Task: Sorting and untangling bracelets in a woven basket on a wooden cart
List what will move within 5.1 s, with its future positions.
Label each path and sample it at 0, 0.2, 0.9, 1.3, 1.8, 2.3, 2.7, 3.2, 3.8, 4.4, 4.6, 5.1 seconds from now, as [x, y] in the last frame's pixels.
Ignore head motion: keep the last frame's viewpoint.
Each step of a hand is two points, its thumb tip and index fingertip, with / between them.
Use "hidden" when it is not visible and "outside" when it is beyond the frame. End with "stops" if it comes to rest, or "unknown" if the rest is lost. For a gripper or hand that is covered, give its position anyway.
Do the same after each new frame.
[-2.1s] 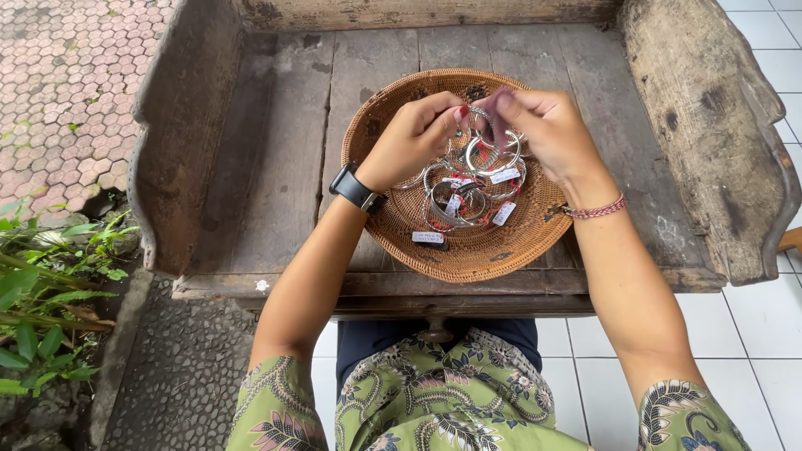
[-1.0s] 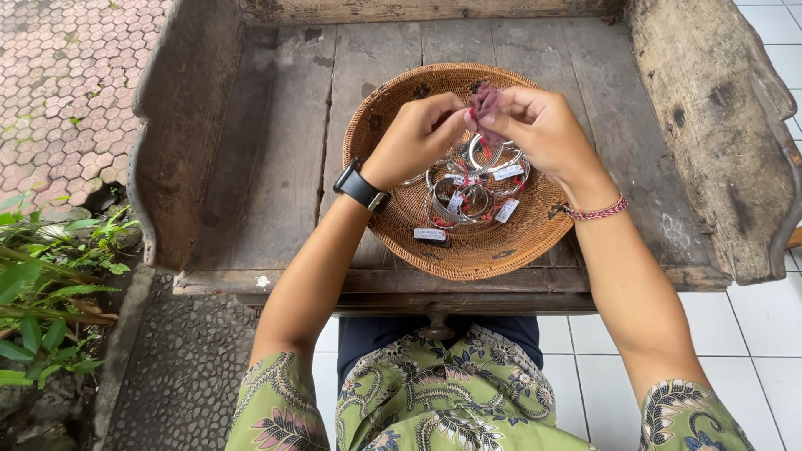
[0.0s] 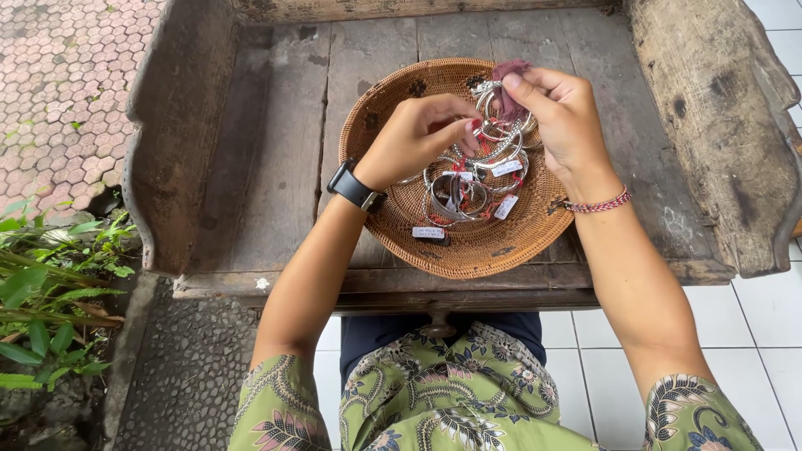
maroon polishing cloth: [509, 85] [508, 88] [496, 108] [489, 99] [513, 88] [520, 86] [501, 97] [492, 99] [484, 98] [492, 91] [495, 85] [494, 95]
patterned silver cuff bracelet: [496, 115] [488, 116] [487, 123] [474, 124] [477, 119] [474, 119] [470, 121] [468, 130] stops
left hand: [477, 126]/[481, 127] [459, 112]/[471, 113] [466, 117]/[458, 111] [460, 108]/[451, 105] [455, 115]/[455, 128] [451, 110]/[454, 128] [444, 110]/[451, 124] [452, 118]/[442, 147] [442, 116]/[442, 136] [452, 111]/[449, 132] [453, 110]/[451, 130] [455, 113]/[455, 132]
right hand: [504, 82]/[500, 89] [505, 82]/[497, 87] [487, 102]/[489, 120] [481, 112]/[481, 105] [511, 87]/[507, 76] [521, 86]/[506, 76] [515, 81]/[496, 80] [502, 93]/[486, 93] [492, 95]/[484, 99] [482, 105]/[489, 105] [484, 101]/[491, 90] [479, 111]/[502, 106]

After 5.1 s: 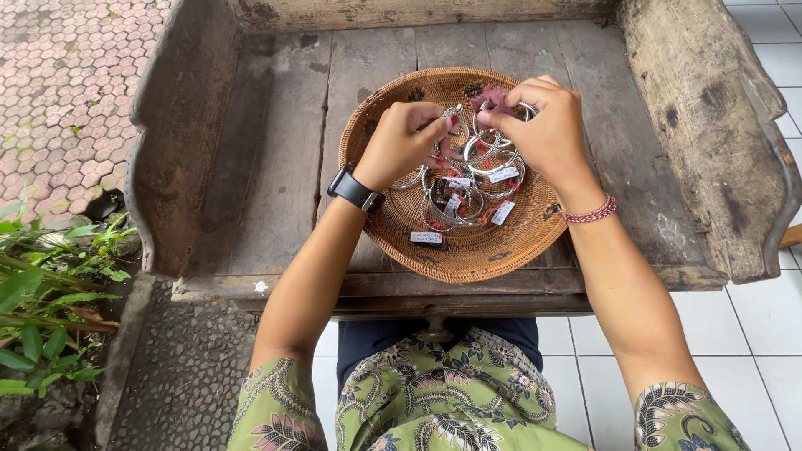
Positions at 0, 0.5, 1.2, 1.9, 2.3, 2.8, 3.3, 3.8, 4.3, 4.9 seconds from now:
maroon polishing cloth: [493, 103] [490, 102] [490, 100] [475, 109] [484, 121] [494, 130] [484, 121] [484, 101] [482, 115] [483, 130]
patterned silver cuff bracelet: [464, 133] [464, 131] [466, 132] [459, 140] [467, 144] [477, 145] [468, 140] [463, 136] [462, 139] [459, 146]
left hand: [455, 120]/[455, 138] [454, 119]/[444, 142] [452, 120]/[457, 122] [453, 127]/[458, 132] [456, 130]/[458, 134] [456, 124]/[462, 126] [445, 120]/[450, 122] [446, 117]/[449, 121] [451, 124]/[456, 130] [444, 129]/[448, 134]
right hand: [478, 118]/[500, 114] [482, 112]/[493, 106] [484, 111]/[491, 107] [481, 116]/[480, 116] [481, 114]/[484, 136] [489, 114]/[478, 142] [485, 116]/[474, 117] [482, 109]/[487, 107] [477, 121]/[482, 114] [477, 127]/[488, 127]

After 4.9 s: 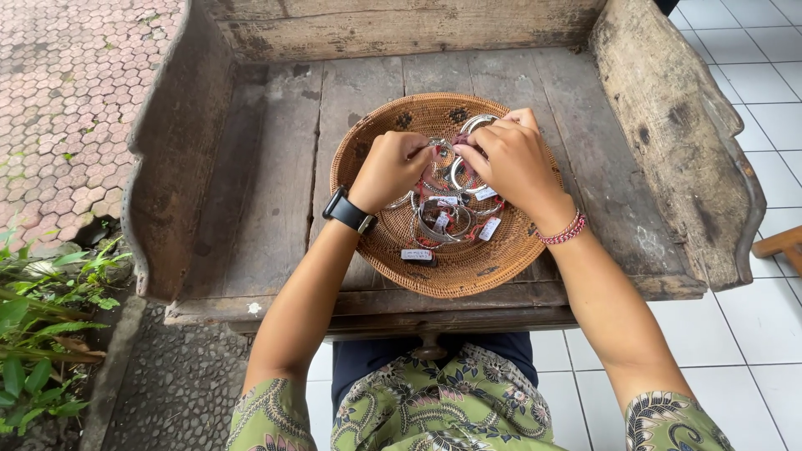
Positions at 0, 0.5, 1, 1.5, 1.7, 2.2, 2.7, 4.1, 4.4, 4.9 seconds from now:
maroon polishing cloth: [466, 150] [468, 152] [468, 156] [466, 157] [466, 149] [464, 145] [470, 140] [492, 127] [498, 110] [482, 121]
patterned silver cuff bracelet: [445, 165] [443, 171] [445, 172] [444, 171] [446, 168] [447, 167] [454, 159] [462, 141] [468, 139] [457, 131]
left hand: [430, 151]/[434, 154] [431, 156]/[436, 162] [434, 161]/[436, 174] [432, 157]/[437, 167] [429, 153]/[434, 161] [429, 151]/[435, 151] [434, 144]/[440, 141] [443, 137]/[451, 119] [441, 132]/[449, 117] [428, 121]/[437, 110]
right hand: [461, 147]/[471, 147] [462, 155]/[476, 159] [462, 158]/[472, 160] [461, 157]/[472, 157] [461, 155]/[467, 152] [461, 147]/[468, 148] [461, 134]/[467, 143] [497, 117]/[488, 118] [509, 96]/[493, 99] [493, 102]/[474, 104]

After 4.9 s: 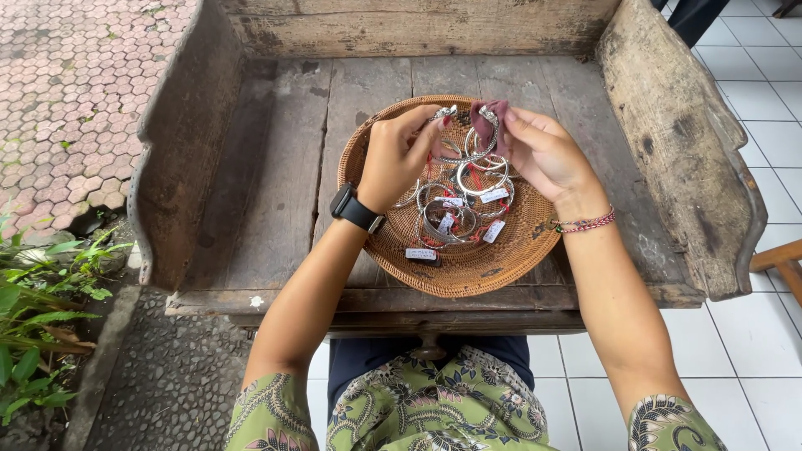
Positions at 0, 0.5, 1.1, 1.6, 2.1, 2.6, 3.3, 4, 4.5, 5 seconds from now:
maroon polishing cloth: [491, 125] [498, 122] [484, 132] [480, 136] [473, 148] [472, 126] [471, 134] [477, 144] [475, 151] [482, 147]
patterned silver cuff bracelet: [466, 134] [466, 130] [471, 149] [467, 151] [462, 160] [457, 145] [454, 141] [458, 147] [454, 135] [462, 150]
left hand: [439, 123]/[448, 113] [441, 119]/[453, 113] [455, 143]/[458, 148] [454, 152]/[460, 146] [453, 153]/[459, 147] [445, 130]/[448, 120] [442, 125]/[443, 112] [446, 129]/[448, 116] [439, 119]/[445, 102] [455, 141]/[458, 128]
right hand: [503, 106]/[484, 108] [508, 113]/[493, 112] [477, 118]/[473, 135] [479, 133]/[472, 124] [463, 145]/[468, 145] [466, 146]/[469, 112] [481, 129]/[469, 135] [474, 138]/[474, 139] [473, 144]/[472, 146] [476, 137]/[476, 145]

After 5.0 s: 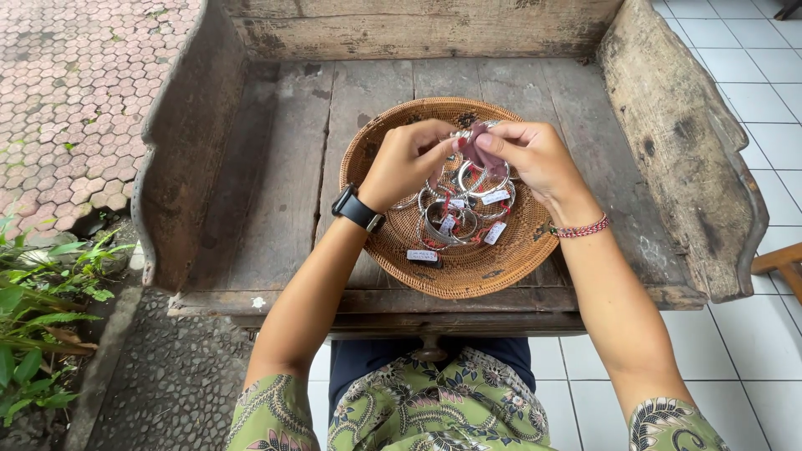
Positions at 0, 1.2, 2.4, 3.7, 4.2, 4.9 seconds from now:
maroon polishing cloth: [484, 148] [479, 153] [479, 162] [472, 157] [473, 158] [498, 136]
patterned silver cuff bracelet: [464, 150] [456, 150] [455, 160] [468, 167] [471, 169] [458, 156]
left hand: [457, 141]/[459, 129] [434, 130]/[442, 132] [440, 138]/[448, 135] [454, 145]/[463, 144] [456, 145]/[464, 147] [440, 140]/[446, 136]
right hand: [477, 138]/[477, 145] [478, 128]/[472, 147] [468, 143]/[472, 165] [479, 141]/[470, 132] [493, 134]/[470, 121] [487, 123]/[487, 129]

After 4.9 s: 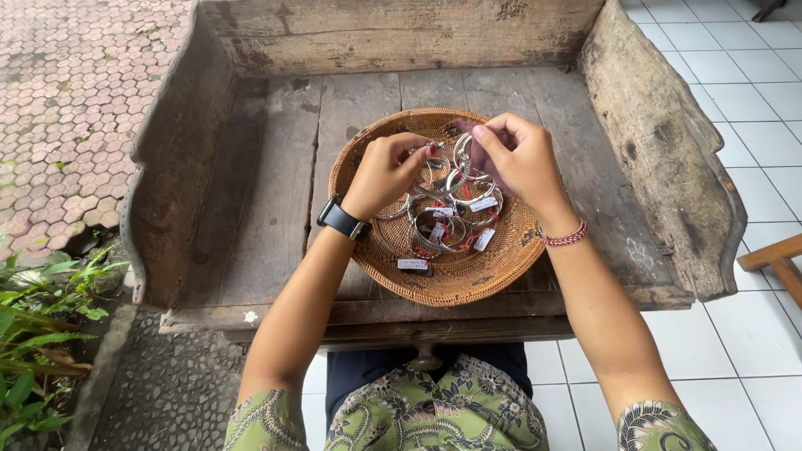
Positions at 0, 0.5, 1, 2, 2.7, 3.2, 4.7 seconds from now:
maroon polishing cloth: [481, 145] [457, 157] [465, 161] [460, 184] [461, 164] [464, 158] [454, 181]
left hand: [425, 150]/[431, 147] [419, 147]/[423, 143] [424, 143]/[428, 138] [431, 159]/[434, 158] [421, 144]/[427, 141] [431, 142]/[434, 138] [445, 160]/[437, 167]
right hand: [469, 133]/[470, 138] [469, 157]/[457, 140] [460, 142]/[460, 145] [453, 164]/[466, 163] [454, 146]/[455, 149] [458, 141]/[456, 145] [449, 166]/[442, 165]

